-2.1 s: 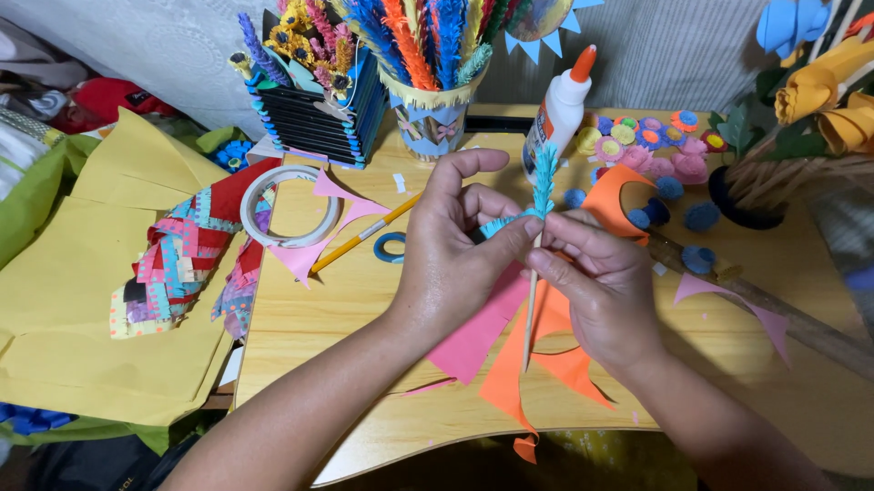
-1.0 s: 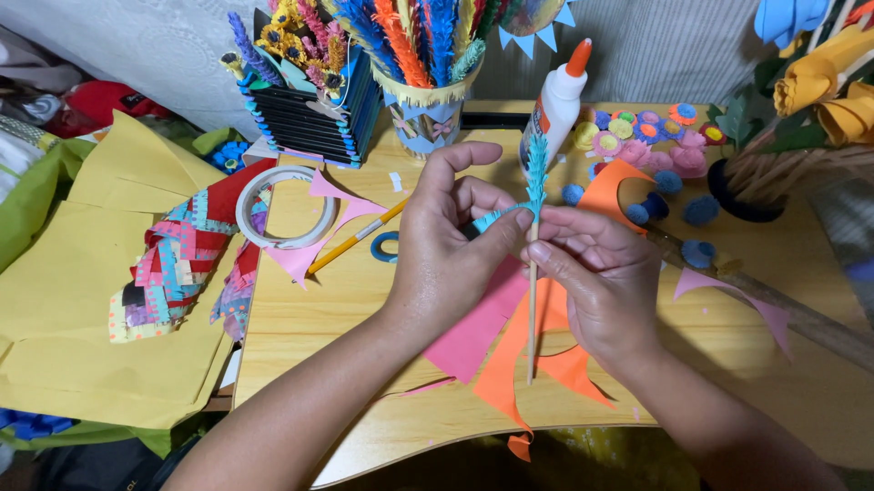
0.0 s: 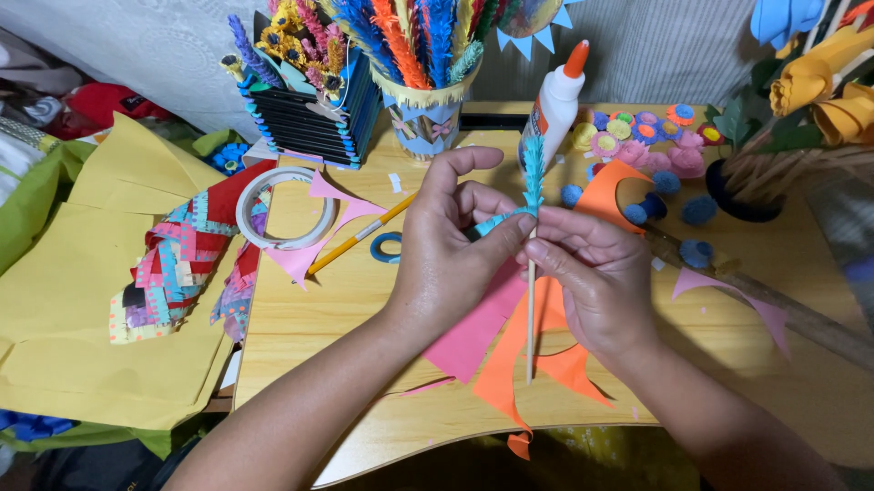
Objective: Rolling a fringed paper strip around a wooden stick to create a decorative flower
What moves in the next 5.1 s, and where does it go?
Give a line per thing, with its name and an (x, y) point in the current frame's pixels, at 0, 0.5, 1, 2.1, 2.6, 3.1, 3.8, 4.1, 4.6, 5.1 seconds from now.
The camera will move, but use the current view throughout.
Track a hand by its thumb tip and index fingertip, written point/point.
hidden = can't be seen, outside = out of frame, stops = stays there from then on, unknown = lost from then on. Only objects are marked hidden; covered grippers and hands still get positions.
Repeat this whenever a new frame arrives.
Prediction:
teal fringed paper strip: (533, 183) (539, 182) (537, 183) (537, 181) (542, 181) (536, 178) (544, 177) (544, 178) (534, 174) (547, 174)

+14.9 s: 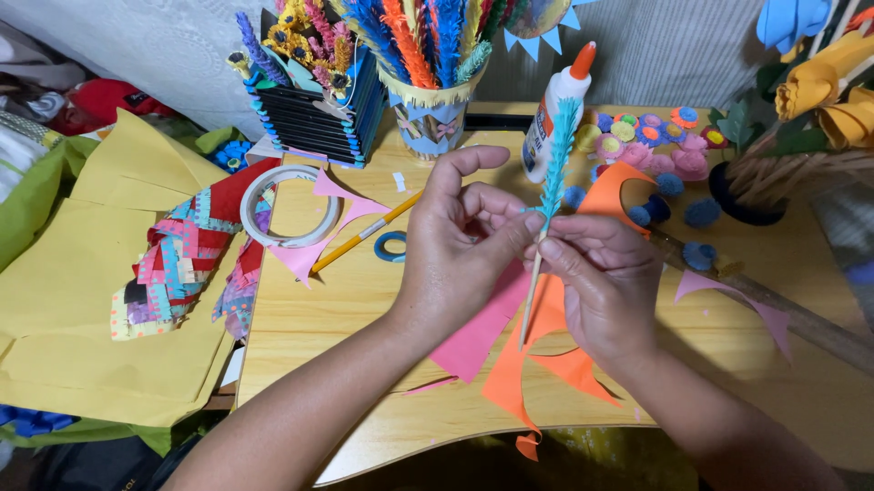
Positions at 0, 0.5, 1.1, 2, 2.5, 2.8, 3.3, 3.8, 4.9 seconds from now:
wooden stick: (544, 235) (559, 232) (638, 175) (643, 166) (634, 178) (611, 184) (593, 201) (591, 208) (590, 211)
teal fringed paper strip: (559, 158) (563, 145) (647, 92) (652, 90) (639, 90) (611, 102) (586, 118) (580, 98) (576, 92)
white glue bottle with orange cap: (554, 112) (554, 112) (554, 112) (545, 107) (601, 92) (489, 88) (494, 105) (502, 108) (509, 116)
left hand: (540, 218)/(506, 164) (509, 183)/(505, 195) (529, 199)/(525, 177) (567, 144)/(585, 142) (671, 153)/(628, 45) (541, 125)/(509, 80) (533, 132)/(511, 97) (546, 140)/(526, 112) (558, 151)/(539, 137)
right hand: (548, 248)/(556, 228) (566, 227)/(568, 205) (646, 159)/(646, 146) (650, 146)/(651, 133) (639, 156)/(640, 144) (620, 175)/(621, 164) (601, 196)/(607, 189) (596, 199)/(606, 186) (593, 202)/(602, 190)

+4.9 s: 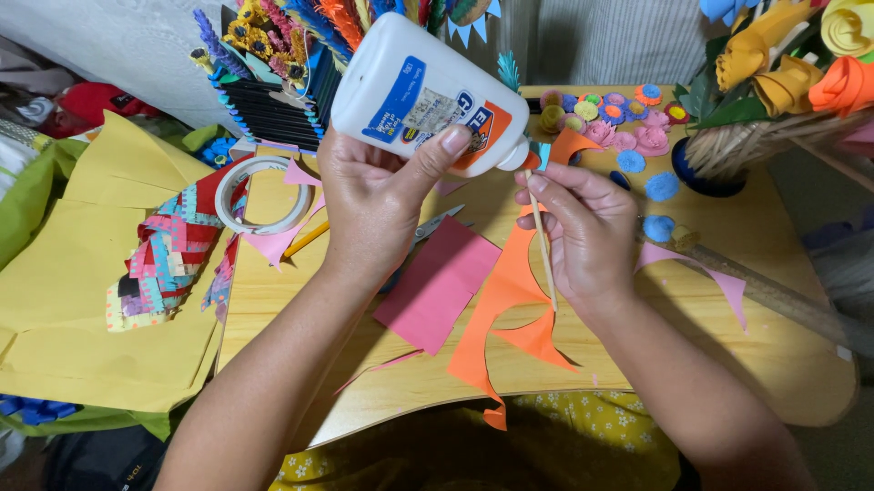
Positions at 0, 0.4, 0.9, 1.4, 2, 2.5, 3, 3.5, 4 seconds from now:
wooden stick: (531, 191) (531, 190) (532, 188) (543, 177) (535, 184) (536, 187) (561, 168) (611, 133) (610, 133)
teal fringed paper strip: (509, 75) (508, 77) (509, 66) (529, 83) (511, 69) (511, 72) (555, 77) (625, 42) (623, 44)
white glue bottle with orange cap: (433, 101) (437, 108) (426, 100) (417, 74) (432, 97) (443, 109) (384, 144) (497, 103) (519, 87)
left hand: (462, 131)/(449, 119) (470, 139)/(452, 124) (464, 148)/(444, 115) (452, 117)/(431, 91) (462, 132)/(441, 99) (474, 144)/(443, 98) (442, 188)/(394, 93) (516, 149)/(528, 145) (507, 115)/(525, 124)
right hand: (533, 182)/(542, 170) (533, 179)/(538, 169) (534, 176)/(540, 171) (549, 169)/(550, 158) (539, 176)/(543, 164) (535, 175)/(542, 163) (567, 157)/(570, 141) (617, 125)/(621, 112) (616, 123)/(622, 109)

